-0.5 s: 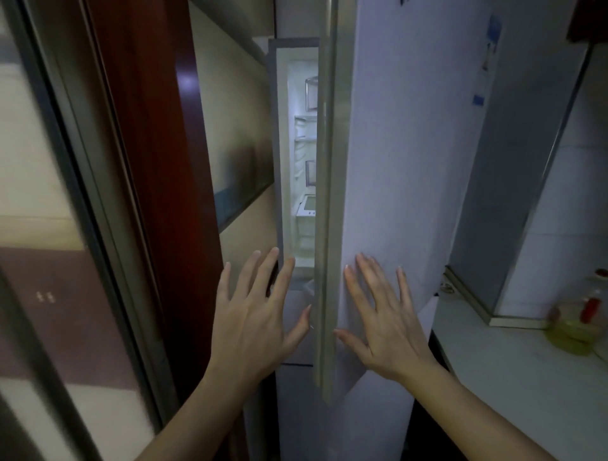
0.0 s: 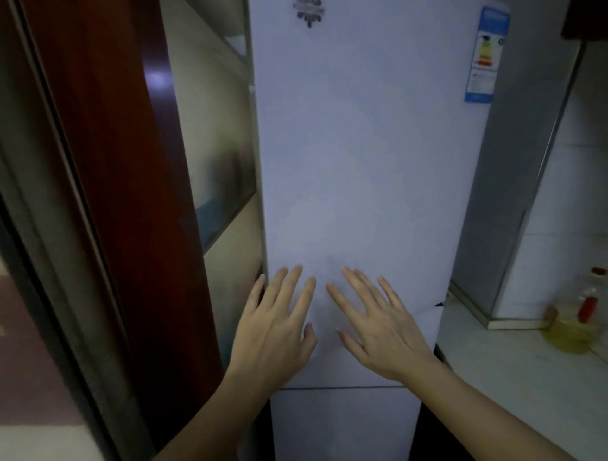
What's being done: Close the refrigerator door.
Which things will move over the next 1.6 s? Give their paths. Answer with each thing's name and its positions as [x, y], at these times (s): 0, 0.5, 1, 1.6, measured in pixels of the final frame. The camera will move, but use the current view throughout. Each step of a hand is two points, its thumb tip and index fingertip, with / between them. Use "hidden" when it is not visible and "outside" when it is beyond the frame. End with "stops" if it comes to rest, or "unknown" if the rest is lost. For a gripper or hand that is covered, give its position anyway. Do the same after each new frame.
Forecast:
left hand: [305, 328]/[304, 283] [324, 261]/[313, 228] [328, 254]/[313, 220] [330, 244]/[310, 215]
right hand: [340, 328]/[335, 284] [389, 277]/[393, 241] [398, 258]/[400, 230] [409, 256]/[414, 226]

